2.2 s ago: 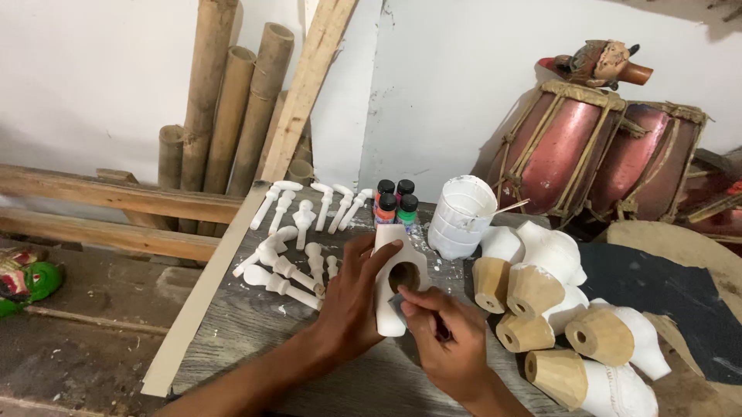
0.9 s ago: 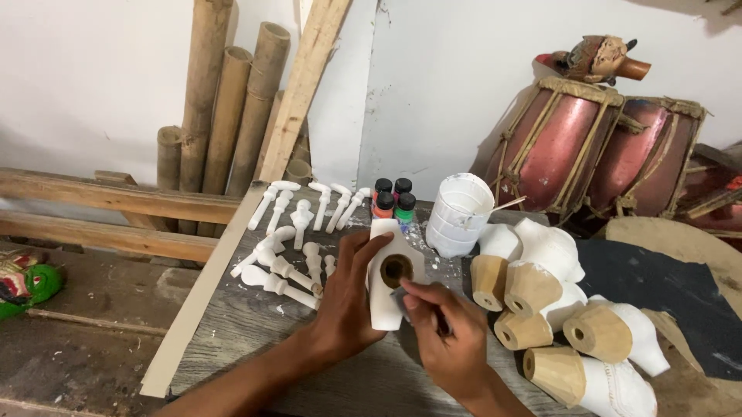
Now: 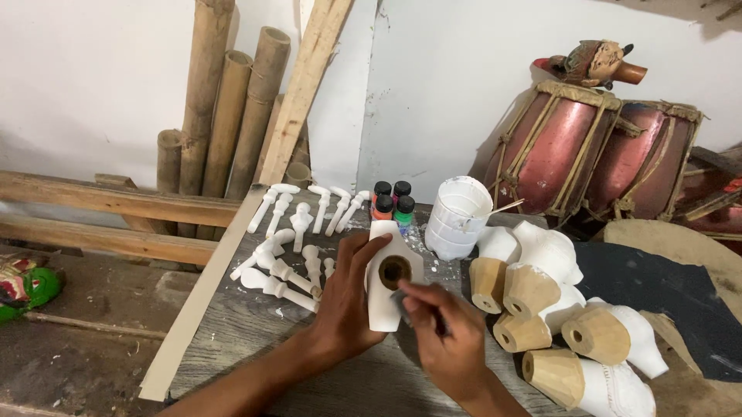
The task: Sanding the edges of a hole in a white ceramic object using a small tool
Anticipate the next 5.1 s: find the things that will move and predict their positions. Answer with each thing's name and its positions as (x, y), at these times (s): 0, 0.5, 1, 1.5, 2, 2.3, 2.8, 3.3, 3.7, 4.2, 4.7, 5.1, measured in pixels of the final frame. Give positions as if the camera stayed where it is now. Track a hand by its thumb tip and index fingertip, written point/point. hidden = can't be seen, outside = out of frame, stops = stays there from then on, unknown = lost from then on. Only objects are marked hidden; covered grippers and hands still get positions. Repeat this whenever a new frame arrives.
white puppet torso with neck hole: (391, 272) (389, 274) (389, 270) (389, 272) (397, 260) (401, 251) (398, 264) (399, 272) (399, 273) (400, 274) (398, 275) (395, 268)
small folded grey sandpaper: (400, 302) (415, 290) (419, 284) (407, 294) (424, 279) (431, 273) (434, 271) (458, 269) (450, 272) (433, 280) (428, 283) (419, 290)
left hand: (403, 303)/(382, 238) (405, 304)/(381, 236) (411, 300)/(382, 233) (408, 307)/(383, 236) (415, 301)/(388, 230) (395, 271)/(383, 233) (413, 302)/(378, 238) (417, 313)/(381, 252) (420, 315)/(388, 266) (421, 316)/(391, 268) (417, 316)/(396, 269) (407, 306)/(401, 278)
right hand: (406, 306)/(401, 287) (418, 296)/(420, 275) (426, 285)/(427, 266) (410, 298)/(405, 281) (434, 276)/(430, 261) (436, 275)/(432, 259) (443, 276)/(445, 257) (465, 275)/(468, 257) (456, 280)/(461, 264) (438, 287)/(445, 267) (441, 289)/(439, 277) (424, 294)/(427, 277)

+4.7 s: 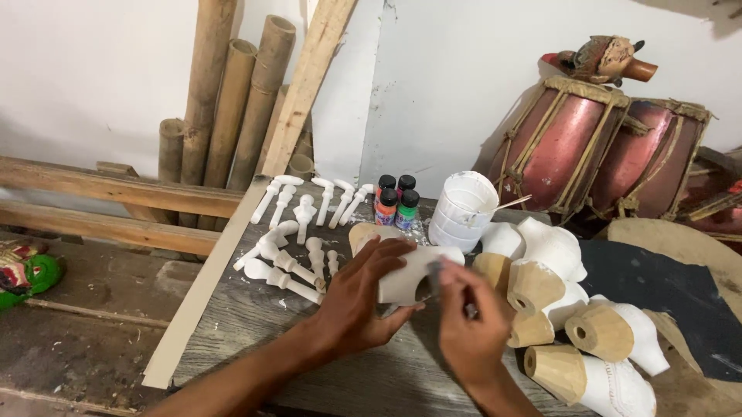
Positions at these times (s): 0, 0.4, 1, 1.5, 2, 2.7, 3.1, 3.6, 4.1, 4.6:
white puppet torso with neck hole: (405, 268) (402, 260) (399, 257) (401, 257) (396, 254) (397, 257) (395, 255) stops
small folded grey sandpaper: (435, 276) (425, 283) (450, 259) (433, 272) (410, 294) (450, 260) (448, 265) (439, 267) (436, 272) (421, 281)
left hand: (423, 309)/(403, 262) (412, 299)/(409, 271) (414, 292)/(412, 271) (410, 293)/(410, 271) (412, 296)/(410, 265) (422, 298)/(413, 274) (415, 291)/(409, 271) (413, 293)/(411, 269) (396, 288)/(414, 275) (401, 287)/(410, 264)
right hand: (448, 283)/(445, 270) (431, 287)/(434, 270) (456, 263)/(458, 248) (439, 282)/(438, 277) (412, 297)/(412, 283) (461, 260)/(458, 248) (458, 268)/(458, 253) (446, 274)/(446, 259) (446, 272)/(444, 260) (428, 280)/(424, 269)

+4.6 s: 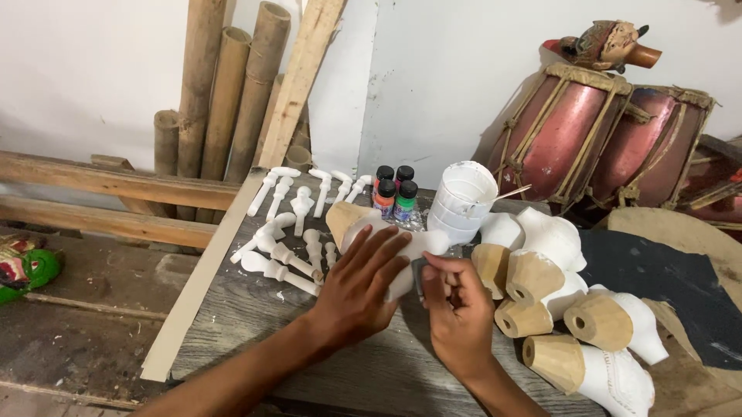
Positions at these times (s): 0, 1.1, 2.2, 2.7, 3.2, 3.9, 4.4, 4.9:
small folded grey sandpaper: (419, 275) (426, 271) (426, 268) (419, 276) (426, 268) (415, 267) (425, 260) (426, 265)
left hand: (399, 280)/(408, 257) (400, 285)/(408, 265) (393, 281)/(410, 266) (389, 284)/(407, 264) (394, 285)/(409, 264) (400, 286)/(403, 257) (404, 282)/(402, 256) (413, 290)/(408, 260)
right hand: (426, 273)/(422, 262) (435, 271)/(429, 262) (435, 263)/(427, 260) (426, 271)/(421, 264) (434, 268)/(429, 260) (421, 276)/(421, 267) (427, 276)/(427, 249) (432, 268)/(431, 247)

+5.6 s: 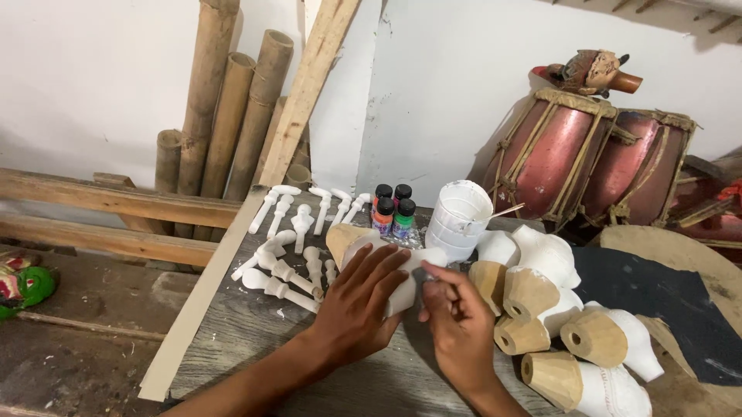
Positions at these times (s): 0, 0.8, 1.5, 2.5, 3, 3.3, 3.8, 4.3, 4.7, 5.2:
small folded grey sandpaper: (421, 280) (424, 280) (414, 296) (427, 285) (431, 283) (434, 283) (426, 288) (424, 291) (431, 286) (423, 289)
left hand: (403, 305)/(406, 272) (410, 298)/(399, 271) (397, 297)/(397, 272) (401, 298)/(406, 276) (391, 302)/(405, 285) stops
right hand: (429, 291)/(422, 268) (431, 289)/(424, 266) (400, 310)/(412, 278) (432, 286)/(430, 295) (436, 286)/(438, 290) (436, 287)/(436, 291) (428, 293)/(428, 299) (429, 295)/(430, 298) (438, 290)/(434, 293) (423, 304)/(428, 298)

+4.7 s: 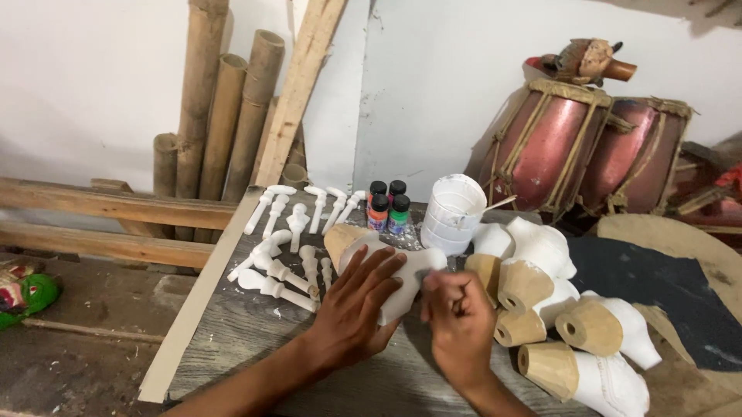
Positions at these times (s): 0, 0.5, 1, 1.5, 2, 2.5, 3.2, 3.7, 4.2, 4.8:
white puppet torso with neck hole: (385, 266) (388, 265) (397, 267) (392, 267) (390, 266) (398, 275) (397, 279) (397, 284) stops
small folded grey sandpaper: (424, 280) (416, 284) (402, 298) (418, 284) (429, 275) (451, 280) (451, 280) (444, 273) stops
left hand: (406, 312)/(399, 287) (407, 311)/(396, 284) (411, 302)/(394, 284) (411, 310)/(394, 282) (408, 307)/(395, 284) (411, 324)/(384, 290) (401, 320)/(394, 303) (422, 330)/(386, 298) (417, 327)/(377, 272) (422, 332)/(383, 277)
right hand: (432, 284)/(428, 287) (417, 299)/(421, 293) (405, 305)/(413, 309) (420, 296)/(423, 287) (437, 294)/(437, 287) (462, 284)/(460, 279) (463, 282)/(462, 277) (451, 281)/(451, 279) (445, 279)/(447, 277) (455, 274)/(453, 272)

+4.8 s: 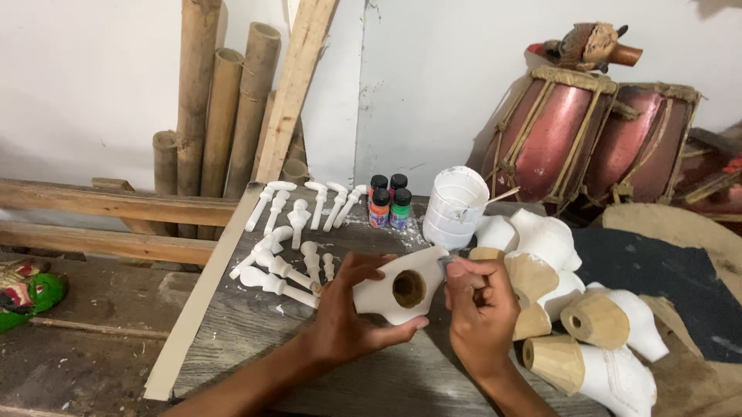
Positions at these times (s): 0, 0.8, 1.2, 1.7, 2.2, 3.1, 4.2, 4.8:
right hand: (456, 269)/(455, 267) (455, 266)/(455, 266) (457, 268)/(457, 268) (445, 278)/(446, 280) (442, 281)/(443, 280) (452, 271)/(452, 269) (446, 283)/(447, 281) (454, 264)/(453, 263)

